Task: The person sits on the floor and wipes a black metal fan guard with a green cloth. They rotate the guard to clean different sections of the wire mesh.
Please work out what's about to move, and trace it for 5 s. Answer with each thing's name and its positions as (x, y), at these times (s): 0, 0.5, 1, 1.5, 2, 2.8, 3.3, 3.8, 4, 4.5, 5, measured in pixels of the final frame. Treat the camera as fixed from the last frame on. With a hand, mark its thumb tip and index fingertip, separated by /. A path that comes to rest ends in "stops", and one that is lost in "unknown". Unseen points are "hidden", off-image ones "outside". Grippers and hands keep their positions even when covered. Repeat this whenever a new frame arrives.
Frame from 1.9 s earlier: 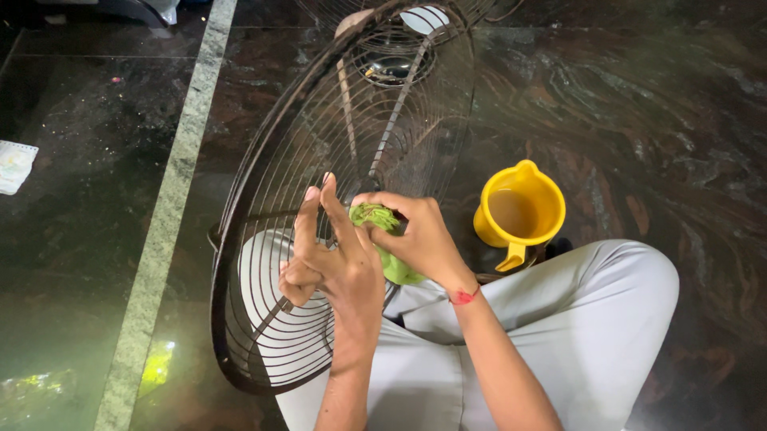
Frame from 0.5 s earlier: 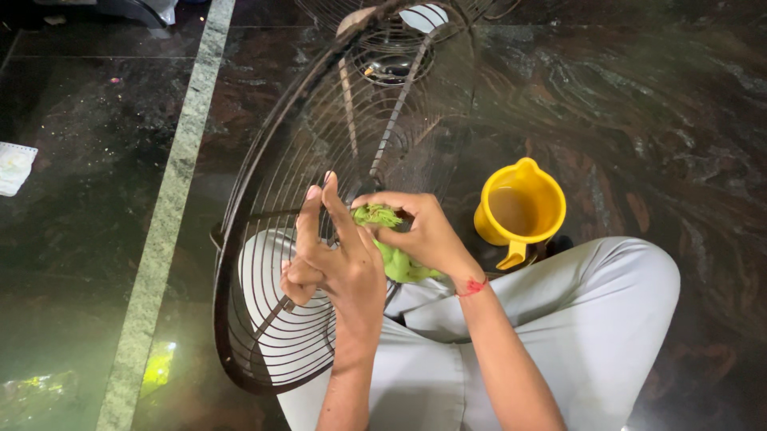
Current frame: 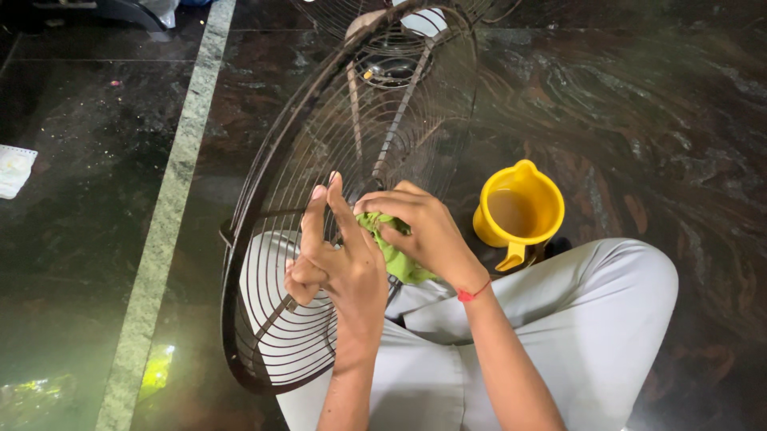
green cloth: (388, 239) (387, 237) (388, 226) (377, 213) (372, 215) (374, 215) (374, 216) (368, 205) (368, 210) (370, 210) (382, 220)
right hand: (381, 232)/(363, 207) (390, 212)/(370, 195) (390, 226)/(380, 215) (361, 224)/(381, 183) (358, 225)/(366, 188) (360, 226)/(368, 197) (360, 226)/(366, 199) (365, 234)/(356, 206) (371, 237)/(358, 207) (380, 229)/(361, 204) (388, 223)/(367, 205)

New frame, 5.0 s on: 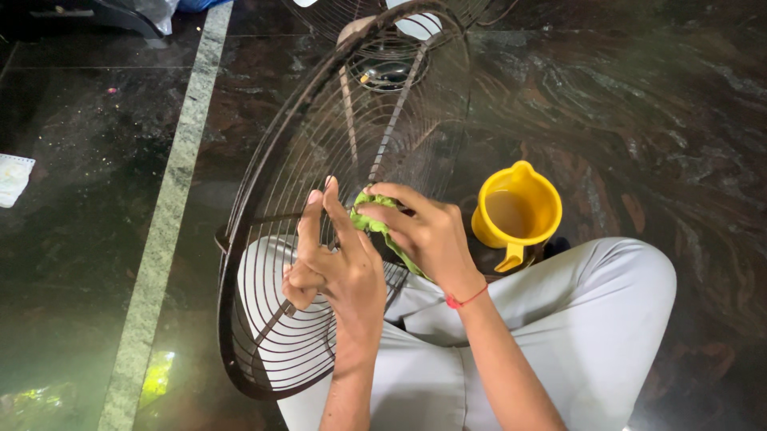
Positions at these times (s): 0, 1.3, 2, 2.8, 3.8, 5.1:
green cloth: (380, 224) (380, 215) (373, 220) (382, 217) (406, 204) (404, 198)
right hand: (386, 227)/(364, 208) (359, 219)/(376, 190) (368, 241)/(365, 193) (386, 233)/(379, 190) (411, 204)/(410, 166) (403, 204)/(403, 164)

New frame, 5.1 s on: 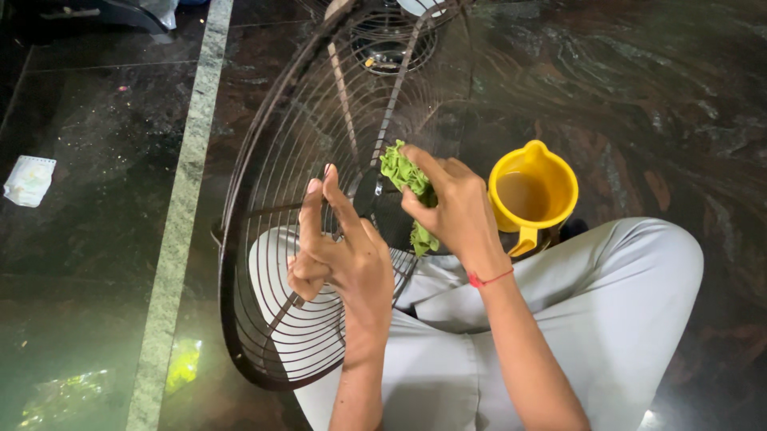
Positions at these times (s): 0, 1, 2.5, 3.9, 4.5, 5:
black wire fan guard: (344, 180) (350, 183) (357, 183) (375, 186) stops
green cloth: (409, 186) (407, 187) (412, 198) (427, 171) (417, 191) (429, 178)
left hand: (342, 214)/(324, 182) (354, 212)/(337, 185) (351, 204)/(339, 182) (376, 209)/(371, 202) (372, 203)/(372, 202) (365, 202)/(362, 187)
right hand: (408, 191)/(406, 151) (404, 194)/(402, 154) (405, 197)/(401, 165) (427, 170)/(440, 139) (416, 199)/(424, 164) (420, 171)/(428, 139)

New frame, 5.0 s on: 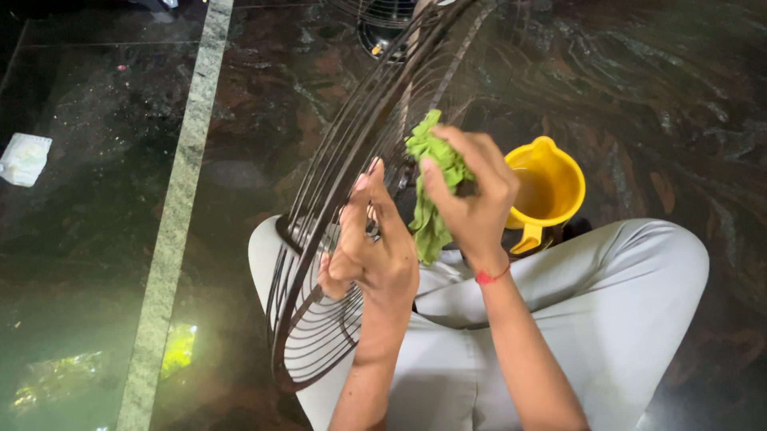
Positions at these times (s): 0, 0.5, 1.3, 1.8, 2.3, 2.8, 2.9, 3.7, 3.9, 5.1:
black wire fan guard: (375, 175) (361, 175) (360, 176) (366, 175) (366, 178) (359, 176) (359, 174) (369, 175) (376, 177) (367, 179)
green cloth: (436, 171) (403, 194) (414, 195) (408, 200) (424, 197) (407, 209) (407, 208) (402, 198) (409, 192) (396, 213)
left hand: (369, 194)/(368, 179) (358, 201)/(350, 175) (361, 201)/(349, 178) (360, 200)/(355, 179) (361, 201)/(351, 184) (360, 196)/(347, 174) (359, 197)/(347, 173) (370, 200)/(358, 176) (371, 202)/(366, 177) (362, 200)/(352, 173)
right hand: (428, 163)/(437, 131) (399, 202)/(394, 167) (408, 192)/(403, 161) (406, 207)/(397, 170) (410, 191)/(405, 161) (392, 206)/(384, 176) (389, 206)/(383, 177) (401, 214)/(386, 191) (401, 202)/(395, 183) (393, 182)/(383, 180)

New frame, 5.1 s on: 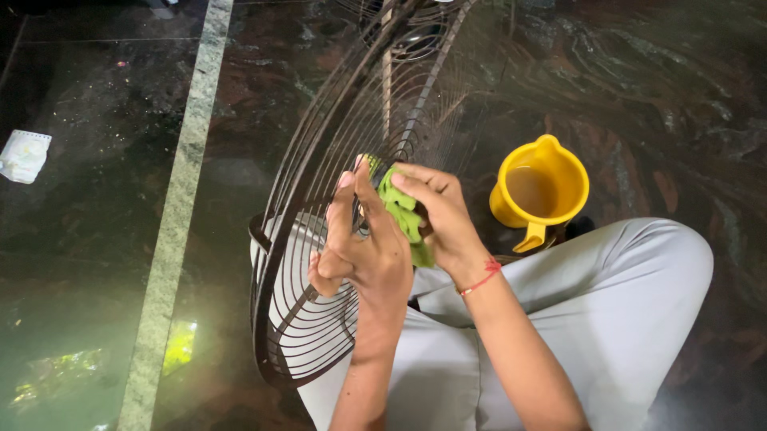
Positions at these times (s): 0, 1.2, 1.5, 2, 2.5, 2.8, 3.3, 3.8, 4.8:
green cloth: (400, 210) (404, 201) (406, 213) (402, 215) (401, 218) (410, 224) (433, 203) (412, 202) (429, 173)
left hand: (367, 197)/(357, 169) (374, 196)/(358, 174) (370, 195)/(357, 176) (367, 202)/(355, 173) (371, 204)/(354, 178) (371, 208)/(360, 186) (371, 197)/(367, 176) (369, 196)/(354, 175) (372, 197)/(368, 177)
right hand: (398, 179)/(387, 176) (391, 199)/(396, 172) (388, 200)/(387, 182) (402, 176)/(388, 182) (394, 181)/(385, 185) (390, 199)/(384, 186) (423, 194)/(417, 164) (400, 205)/(399, 175) (423, 168)/(436, 130)

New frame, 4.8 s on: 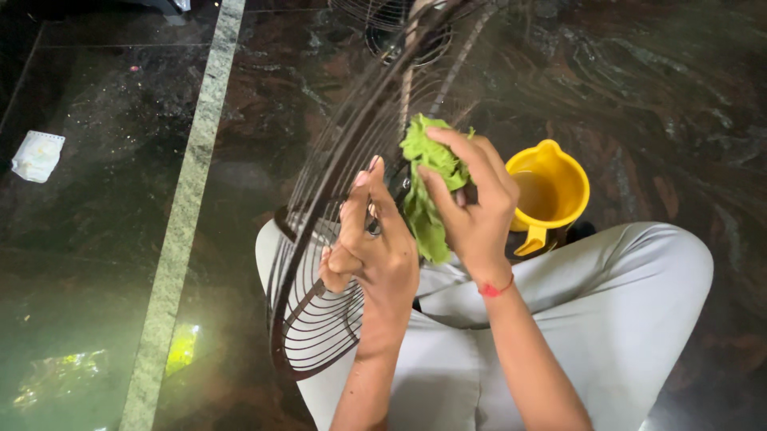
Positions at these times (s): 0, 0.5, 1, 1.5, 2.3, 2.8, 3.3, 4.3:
black wire fan guard: (383, 172) (397, 181) (390, 178) (382, 179) (372, 183) (372, 180) (388, 180) (384, 178)
green cloth: (429, 174) (451, 167) (450, 138) (432, 166) (382, 184) (392, 179) (435, 166) (448, 172)
left hand: (374, 196)/(370, 177) (383, 213)/(395, 188) (376, 204)/(385, 182) (381, 181)/(373, 174) (383, 194)/(363, 190) (371, 191)/(365, 181) (387, 199)/(381, 183) (364, 201)/(377, 187)
right hand: (424, 169)/(437, 132) (439, 157)/(456, 122) (443, 120)/(461, 82) (424, 159)/(433, 125) (381, 202)/(370, 173) (387, 189)/(381, 157) (418, 168)/(415, 140) (433, 121)/(440, 92)

